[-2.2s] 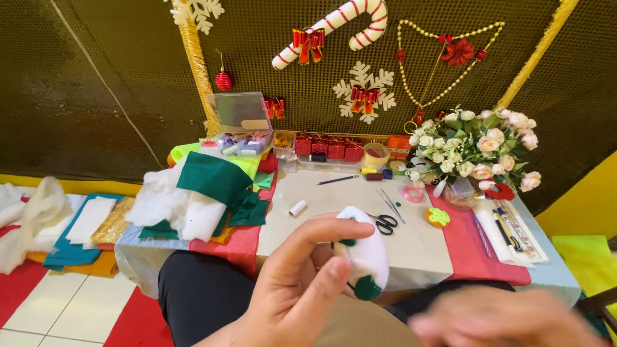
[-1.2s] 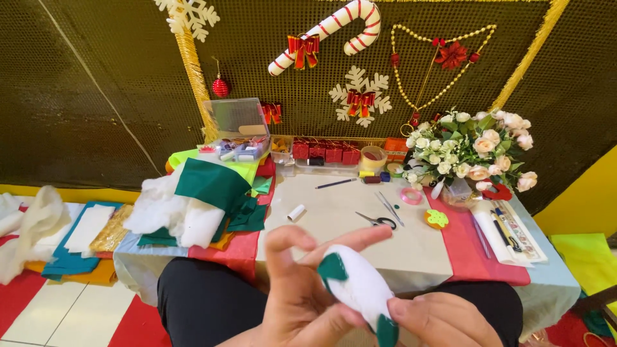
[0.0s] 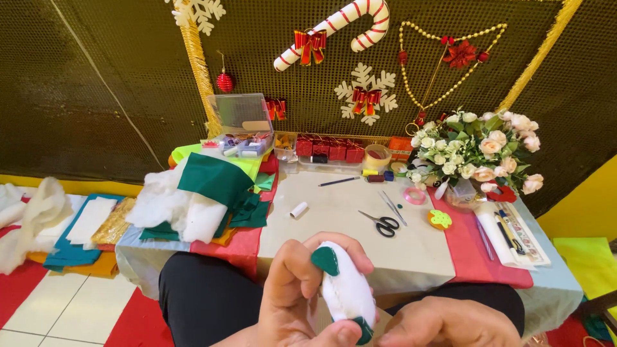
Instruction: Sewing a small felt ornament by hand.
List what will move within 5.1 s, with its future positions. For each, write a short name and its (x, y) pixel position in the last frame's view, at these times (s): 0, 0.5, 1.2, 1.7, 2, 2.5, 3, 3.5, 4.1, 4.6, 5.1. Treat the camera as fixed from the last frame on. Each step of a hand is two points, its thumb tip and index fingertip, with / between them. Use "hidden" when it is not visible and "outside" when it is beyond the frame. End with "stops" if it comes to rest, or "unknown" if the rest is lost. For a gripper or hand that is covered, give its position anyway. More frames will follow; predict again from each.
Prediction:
white and green felt ornament: (345, 291) (348, 287) (353, 274) (363, 234) (367, 230) (365, 231) (365, 233) (362, 244) (366, 250) stops
sewing needle with white thread: hidden hidden hidden (383, 283) (380, 266) (378, 263) (377, 262) (381, 282) stops
left hand: (354, 326)/(311, 285) (353, 322)/(316, 282) (357, 315)/(320, 273) (363, 261)/(339, 233) (364, 258)/(343, 228) (363, 258)/(341, 231) (364, 265)/(342, 236) (362, 273)/(335, 242) (364, 285)/(337, 251) stops
right hand: outside outside/(395, 346) outside/(403, 341) (390, 302)/(396, 299) (389, 286)/(393, 280) (385, 280)/(387, 272) (384, 281)/(389, 277) (386, 301)/(392, 297) (391, 309)/(400, 309) stops

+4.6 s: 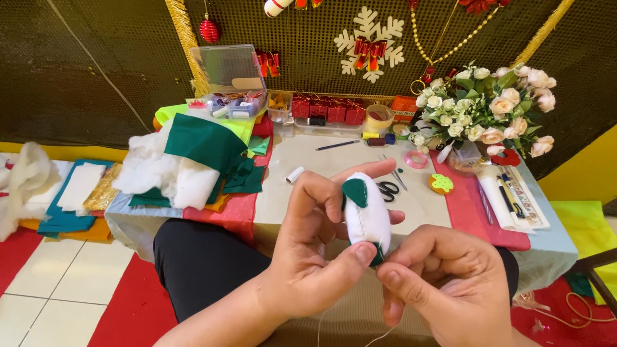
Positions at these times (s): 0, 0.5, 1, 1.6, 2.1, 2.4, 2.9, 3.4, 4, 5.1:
left hand: (365, 254)/(334, 218) (366, 253)/(335, 217) (364, 251)/(335, 216) (364, 250)/(335, 216) (364, 250)/(335, 218) (360, 249)/(331, 218) (362, 248)/(336, 220) (363, 246)/(337, 223) (366, 248)/(337, 226) (365, 254)/(336, 235)

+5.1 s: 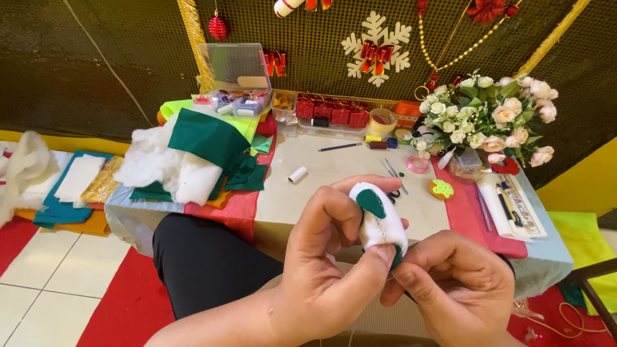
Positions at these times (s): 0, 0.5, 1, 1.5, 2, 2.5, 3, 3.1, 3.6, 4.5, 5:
white and green felt ornament: (381, 223) (383, 228) (381, 230) (382, 228) (381, 223) (377, 220) (375, 218) (376, 219) (381, 219) (361, 197) (359, 196)
sewing needle with white thread: (401, 257) hidden hidden hidden (389, 241) (397, 242) (394, 236) (394, 236) (398, 238) (386, 246) (387, 245)
left hand: (382, 255)/(354, 235) (384, 261)/(355, 236) (381, 260)/(352, 235) (384, 259)/(354, 235) (382, 251)/(355, 227) (387, 253)/(355, 235) (384, 249)/(353, 231) (384, 250)/(353, 232) (389, 250)/(357, 233) (367, 225)/(335, 206) (365, 224)/(334, 206)
right hand: (406, 272)/(410, 271) (404, 292)/(407, 275) (403, 286)/(410, 270) (405, 289)/(407, 275) (399, 267)/(422, 241) (402, 273)/(408, 260) (393, 273)/(407, 256) (401, 274)/(412, 254) (407, 275)/(416, 260) (381, 274)/(384, 265) (381, 275)/(386, 268)

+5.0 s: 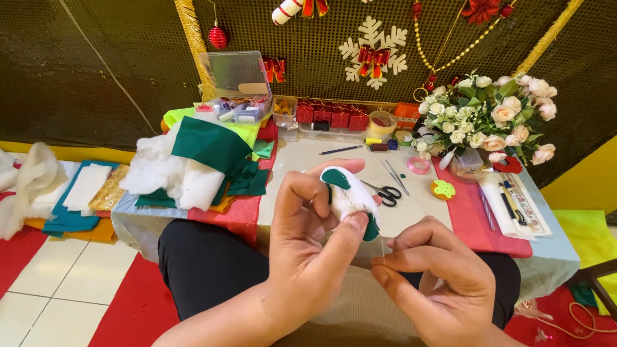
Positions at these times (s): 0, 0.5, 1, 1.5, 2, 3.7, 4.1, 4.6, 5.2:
white and green felt ornament: (351, 200) (349, 199) (348, 198) (361, 208) (376, 226) (372, 252) (376, 253) (373, 245) (365, 236)
sewing needle with white thread: (383, 248) (383, 251) (382, 249) (384, 246) (379, 228) hidden hidden hidden hidden
left hand: (358, 227)/(326, 209) (356, 224)/(324, 207) (355, 223)/(323, 206) (363, 230)/(334, 216) (375, 241)/(350, 225) (370, 268)/(354, 243) (373, 269)/(359, 244) (374, 265)/(355, 244) (366, 266)/(348, 223)
right hand: (378, 278)/(382, 270) (378, 280)/(383, 271) (378, 278)/(382, 271) (398, 269)/(422, 236) (386, 263)/(431, 231) unknown

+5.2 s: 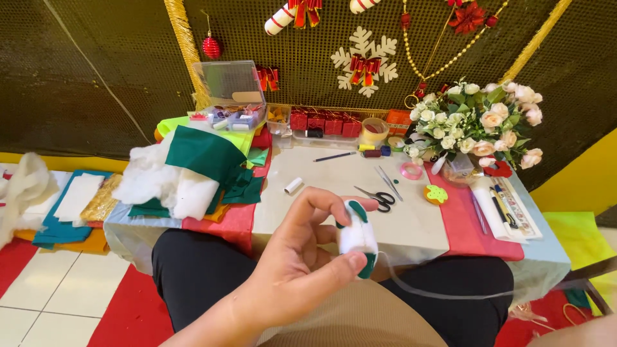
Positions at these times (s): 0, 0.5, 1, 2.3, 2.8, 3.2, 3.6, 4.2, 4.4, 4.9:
white and green felt ornament: (358, 238) (355, 242) (357, 245) (353, 243) (353, 244) (354, 246) (350, 245) (337, 222) (350, 176) (355, 174)
sewing needle with white thread: hidden (383, 287) (379, 283) (376, 279) (375, 279) (376, 278) (373, 279) hidden hidden hidden
left hand: (359, 267)/(341, 226) (362, 292)/(332, 235) (367, 293)/(330, 239) (367, 291)/(330, 243) (366, 292)/(328, 245) (367, 293)/(329, 246) (362, 290)/(324, 242) (348, 270)/(307, 223) (362, 226)/(317, 173) (362, 216)/(327, 167)
right hand: (603, 272)/(535, 286) (387, 314)/(393, 307) (384, 304)/(393, 306) (388, 300)/(394, 302) (387, 302)/(394, 304) (387, 300)/(393, 301) (385, 299)/(389, 296) (364, 338)/(356, 305) (336, 297)/(324, 266) (369, 211)/(340, 199)

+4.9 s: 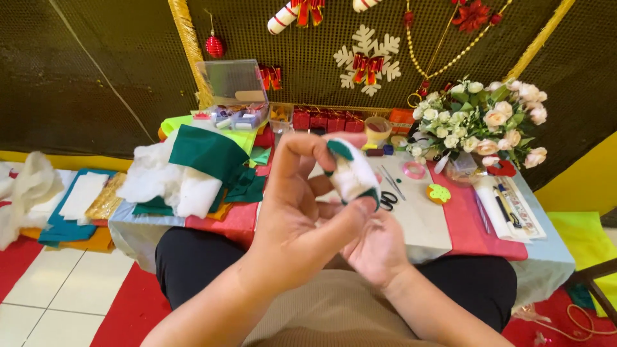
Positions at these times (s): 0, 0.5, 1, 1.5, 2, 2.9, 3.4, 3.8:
white and green felt ornament: (353, 174) (326, 191) (326, 202) (342, 253) (345, 266) (338, 236) stops
left hand: (361, 216)/(326, 168) (338, 224)/(303, 188) (331, 232)/(306, 194) (338, 280)/(340, 238) (342, 289)/(349, 250) (337, 262)/(317, 228) stops
right hand: (370, 212)/(341, 200) (488, 142)/(478, 136) (573, 146)/(570, 155) (609, 82)/(580, 126) (601, 11)/(602, 42) (369, 303)/(380, 338) (365, 301)/(382, 333) (363, 295)/(383, 333)

